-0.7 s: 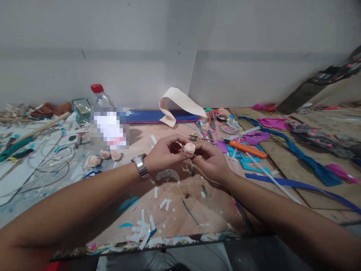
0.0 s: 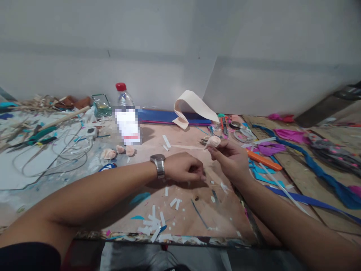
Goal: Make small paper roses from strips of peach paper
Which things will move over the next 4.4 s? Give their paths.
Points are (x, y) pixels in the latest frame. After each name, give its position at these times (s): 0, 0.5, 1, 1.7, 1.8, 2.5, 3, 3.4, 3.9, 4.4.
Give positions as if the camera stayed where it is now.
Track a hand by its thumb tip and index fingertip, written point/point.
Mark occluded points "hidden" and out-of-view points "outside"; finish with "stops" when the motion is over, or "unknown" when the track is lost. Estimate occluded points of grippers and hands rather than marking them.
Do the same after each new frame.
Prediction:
small peach paper rose: (213, 142) (146, 150) (122, 157) stops
long peach paper strip: (191, 101) (191, 101) (191, 101) (191, 101) (191, 103) (192, 144) (188, 151) (189, 152) (192, 160) (196, 162)
left hand: (208, 182)/(199, 178) (205, 219)/(193, 207) (209, 227)/(197, 218) (208, 194)/(198, 189) (202, 178)/(193, 175) (182, 127)/(182, 132) (191, 146)/(186, 136) (192, 140)/(189, 133) (201, 150)/(198, 151) (189, 126)/(197, 141)
right hand: (206, 149)/(211, 151) (149, 155)/(152, 156) (123, 162)/(128, 164) (176, 128)/(177, 126) (178, 129)/(179, 126) (194, 145)/(195, 144) (192, 157)/(192, 161) (198, 147)/(199, 139) (204, 141)/(200, 142) (200, 146)/(194, 141)

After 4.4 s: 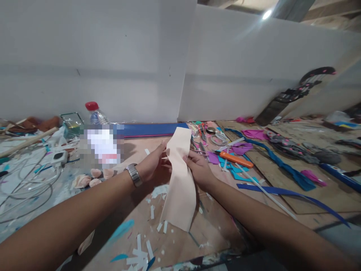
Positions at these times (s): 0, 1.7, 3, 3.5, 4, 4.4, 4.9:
long peach paper strip: (180, 172) (178, 190) (188, 198) (188, 199) (187, 198) (190, 198) (201, 194)
left hand: (167, 138)/(177, 151) (176, 165)/(182, 159) unknown
right hand: (180, 156)/(176, 152) (180, 156)/(184, 147) (181, 154)/(185, 159) (182, 150)/(186, 158) (183, 150)/(187, 157) stops

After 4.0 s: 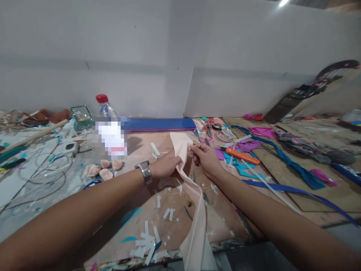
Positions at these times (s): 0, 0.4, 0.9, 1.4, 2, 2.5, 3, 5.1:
long peach paper strip: (193, 190) (197, 190) (209, 187) (193, 188) (180, 182) (177, 186) (180, 175) (176, 149)
left hand: (183, 163)/(184, 154) (193, 152)/(190, 149) (195, 161)/(190, 150) (184, 154)/(185, 144) (172, 143)/(177, 140) (174, 153)/(179, 144) (167, 145)/(165, 132) (163, 145)/(164, 133)
right hand: (190, 145)/(193, 152) (191, 147)/(194, 149) (194, 150)/(196, 151) (196, 150)/(195, 148) (208, 139)/(208, 137) (194, 148)/(194, 136) (189, 152)/(191, 151) (202, 152)/(194, 145)

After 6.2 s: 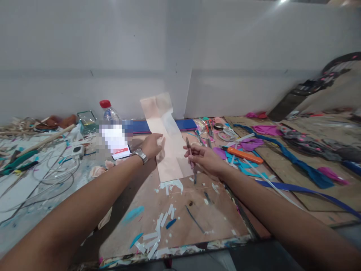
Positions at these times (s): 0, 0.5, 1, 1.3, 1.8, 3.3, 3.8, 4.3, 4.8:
long peach paper strip: (169, 143) (165, 139) (166, 136) (166, 135) (167, 132) (166, 144) (165, 140) (163, 140) (161, 139)
pink thread snips: (191, 157) (174, 199) (176, 183) (176, 173) (179, 167) (187, 202) (188, 203) (190, 204) (189, 200)
left hand: (159, 146)/(162, 135) (155, 140)/(157, 128) (154, 136)/(157, 128) (170, 145)/(171, 143) (175, 151)/(176, 154) (172, 166)/(166, 158) (171, 165)/(164, 157) (169, 167)/(163, 156) (168, 168)/(164, 157)
right hand: (187, 156)/(183, 149) (175, 197)/(166, 194) (173, 184)/(171, 178) (174, 172)/(173, 167) (175, 166)/(175, 160) (187, 195)/(180, 199) (187, 198)/(178, 202) (187, 197)/(179, 204) (187, 193)/(182, 200)

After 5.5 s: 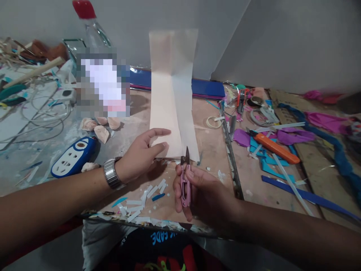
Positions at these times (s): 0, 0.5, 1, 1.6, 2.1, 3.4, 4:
pink thread snips: (186, 178) (187, 179) (182, 172) (179, 181) (182, 178) (185, 177) (185, 177)
right hand: (184, 170)/(179, 173) (189, 162)/(168, 169) (185, 165)/(171, 168) (181, 174)/(170, 175) (180, 176)/(173, 170) (182, 166)/(178, 172) (182, 166)/(178, 172)

